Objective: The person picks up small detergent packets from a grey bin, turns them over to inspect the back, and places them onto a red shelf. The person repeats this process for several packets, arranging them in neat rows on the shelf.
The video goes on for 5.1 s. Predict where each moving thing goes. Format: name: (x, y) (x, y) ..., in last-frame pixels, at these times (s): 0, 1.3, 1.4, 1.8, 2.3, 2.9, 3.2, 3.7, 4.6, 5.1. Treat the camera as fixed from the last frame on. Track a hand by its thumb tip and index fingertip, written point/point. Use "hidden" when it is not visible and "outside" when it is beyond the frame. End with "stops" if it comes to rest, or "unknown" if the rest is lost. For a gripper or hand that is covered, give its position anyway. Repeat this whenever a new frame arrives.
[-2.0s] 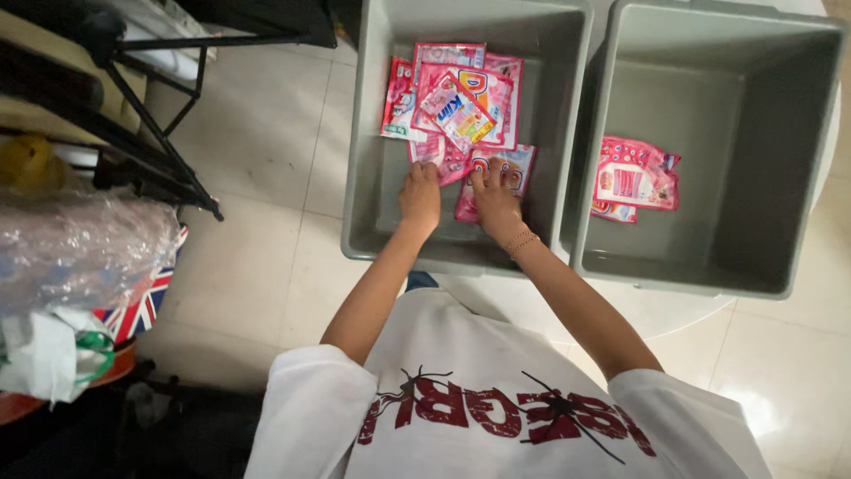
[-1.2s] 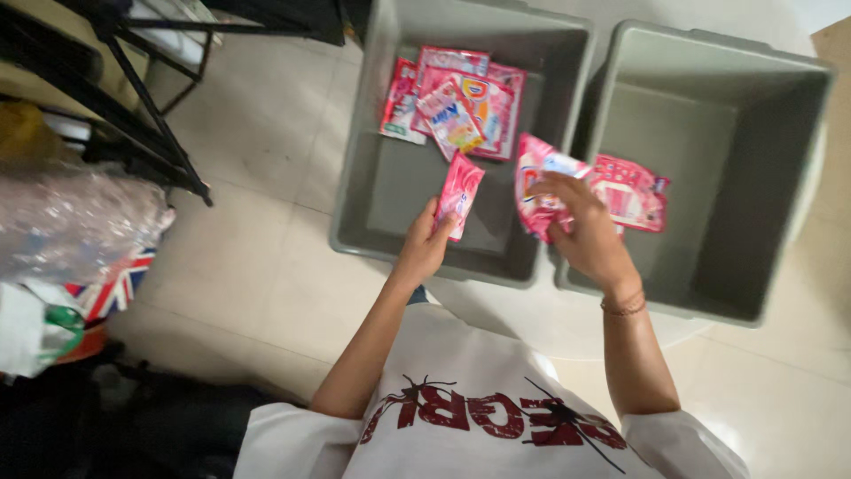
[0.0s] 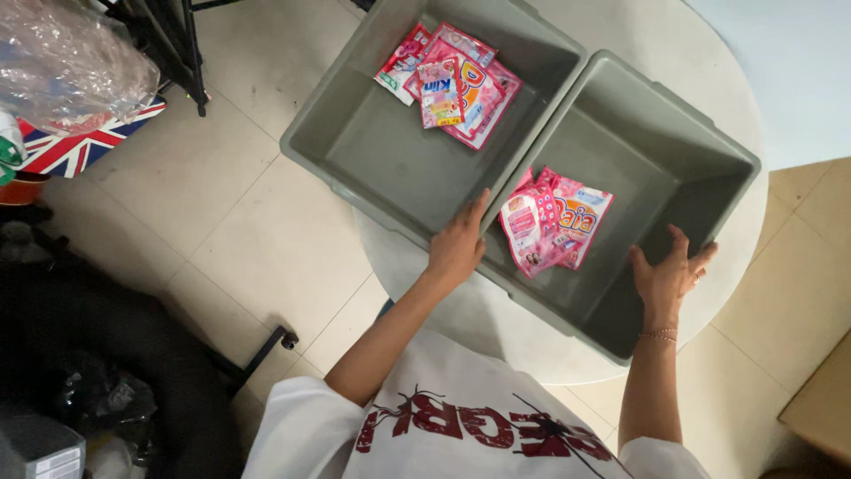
small pink Klin sachet: (441, 93) (411, 83) (402, 93) (398, 92) (376, 94) stops
pink Daia detergent packet: (476, 93) (470, 86) (470, 89) (470, 96) (605, 160) (562, 125) stops
pink detergent packet with white label: (504, 88) (504, 88) (504, 88) (504, 88) (492, 97) (523, 127) (580, 189) (580, 231) (540, 185) (547, 191)
small pink Klin sachet: hidden hidden hidden hidden hidden hidden hidden hidden (406, 113) (425, 187)
grey plastic bin: (616, 206) (617, 187) stops
left hand: (482, 244)/(482, 189) (415, 125)/(402, 113) (408, 138)/(394, 123) (412, 153)/(396, 119) (462, 138)/(461, 123) (523, 148)/(529, 130) (561, 198)/(568, 183) (552, 232)/(559, 216) (374, 106)/(352, 107) (377, 110)/(372, 91)
right hand: (632, 253)/(673, 228) (487, 125)/(489, 94) (490, 115)/(501, 77) (482, 109)/(500, 86) (606, 170)/(616, 151) (611, 245)/(628, 220) (632, 258)/(640, 224) (604, 252)/(595, 249) (565, 231)/(571, 208) (491, 221)/(502, 202)

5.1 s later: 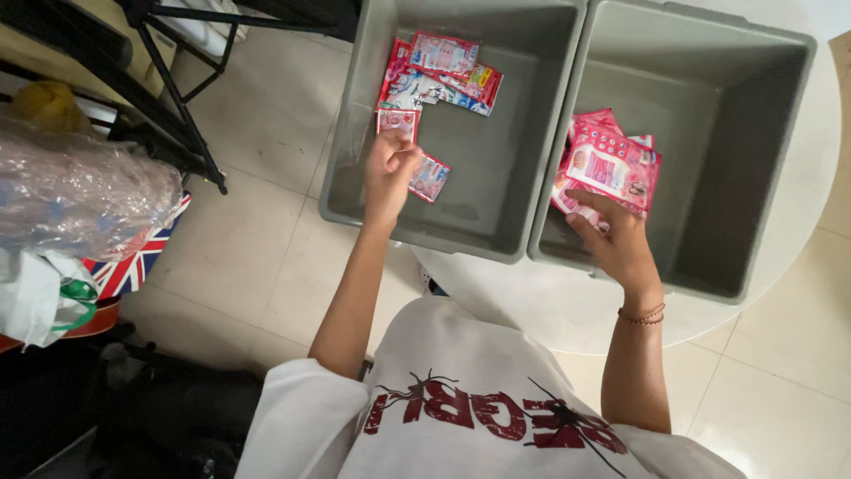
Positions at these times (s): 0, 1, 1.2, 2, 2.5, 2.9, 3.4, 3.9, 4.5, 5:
small pink Klin sachet: (396, 129) (447, 166) (452, 171) (462, 154) stops
pink detergent packet with white label: (612, 168) (618, 128) stops
small pink Klin sachet: (427, 176) (427, 176) (427, 176) (483, 194) (480, 197) (489, 155) (487, 151) (472, 136) (495, 138) (509, 140)
small pink Klin sachet: (444, 55) (444, 55) (444, 55) (469, 15) (478, 46) (436, 50) (397, 76) (412, 79) (491, 34) (485, 24)
left hand: (420, 155)/(408, 140) (451, 208)/(449, 171) (457, 214)/(454, 180) (465, 64)/(470, 35) (458, 95)/(462, 88) (430, 106)/(434, 93) (400, 131)/(404, 111) (401, 109)/(410, 85) (475, 99)/(478, 94) (464, 92)/(475, 81)
right hand: (571, 217)/(573, 195) (574, 224)/(569, 201) (557, 203)/(552, 182) (491, 207)/(496, 172) (498, 197)/(496, 185) (504, 167)/(509, 169) (498, 164)/(497, 155) (500, 141)/(496, 130) (492, 116)/(494, 113) (499, 167)/(525, 166)

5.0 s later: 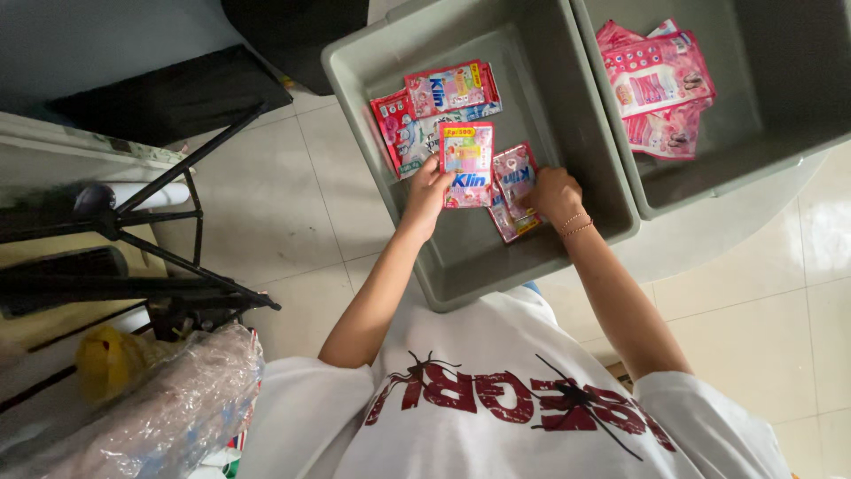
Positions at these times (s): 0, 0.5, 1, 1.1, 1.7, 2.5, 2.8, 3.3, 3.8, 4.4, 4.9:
small pink Klin sachet: (515, 174) (503, 196) (529, 252) (542, 275) (482, 290) (393, 326) (309, 377) (190, 414) (31, 344) hidden hidden
small pink Klin sachet: (465, 165) (471, 243) (452, 359) (460, 418) outside outside outside outside hidden hidden hidden
left hand: (453, 174)/(456, 154) (442, 202)/(441, 175) (428, 235)/(414, 213) (437, 253)/(432, 228) (480, 285)/(464, 257) (384, 336)/(368, 300) (307, 345)/(293, 325) (206, 355)/(197, 325) (81, 267)/(59, 221) unknown
right hand: (519, 204)/(544, 186) (522, 214)/(523, 194) (543, 249)/(541, 220) (537, 265)/(538, 241) (515, 261)/(520, 223) (409, 311)/(397, 291) (326, 387)/(314, 336) (249, 447)/(186, 458) (121, 382)/outside unknown

